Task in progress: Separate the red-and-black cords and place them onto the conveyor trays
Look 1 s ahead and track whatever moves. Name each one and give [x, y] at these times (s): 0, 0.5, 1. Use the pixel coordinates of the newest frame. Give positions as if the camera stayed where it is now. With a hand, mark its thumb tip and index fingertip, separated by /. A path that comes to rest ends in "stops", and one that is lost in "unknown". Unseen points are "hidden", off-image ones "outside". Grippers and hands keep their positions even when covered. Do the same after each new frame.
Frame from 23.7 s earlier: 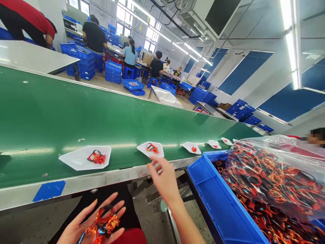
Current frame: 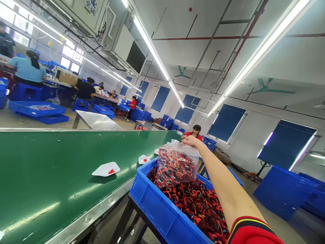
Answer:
right hand: [182, 133]/[183, 132] [93, 237]/[81, 232] unknown

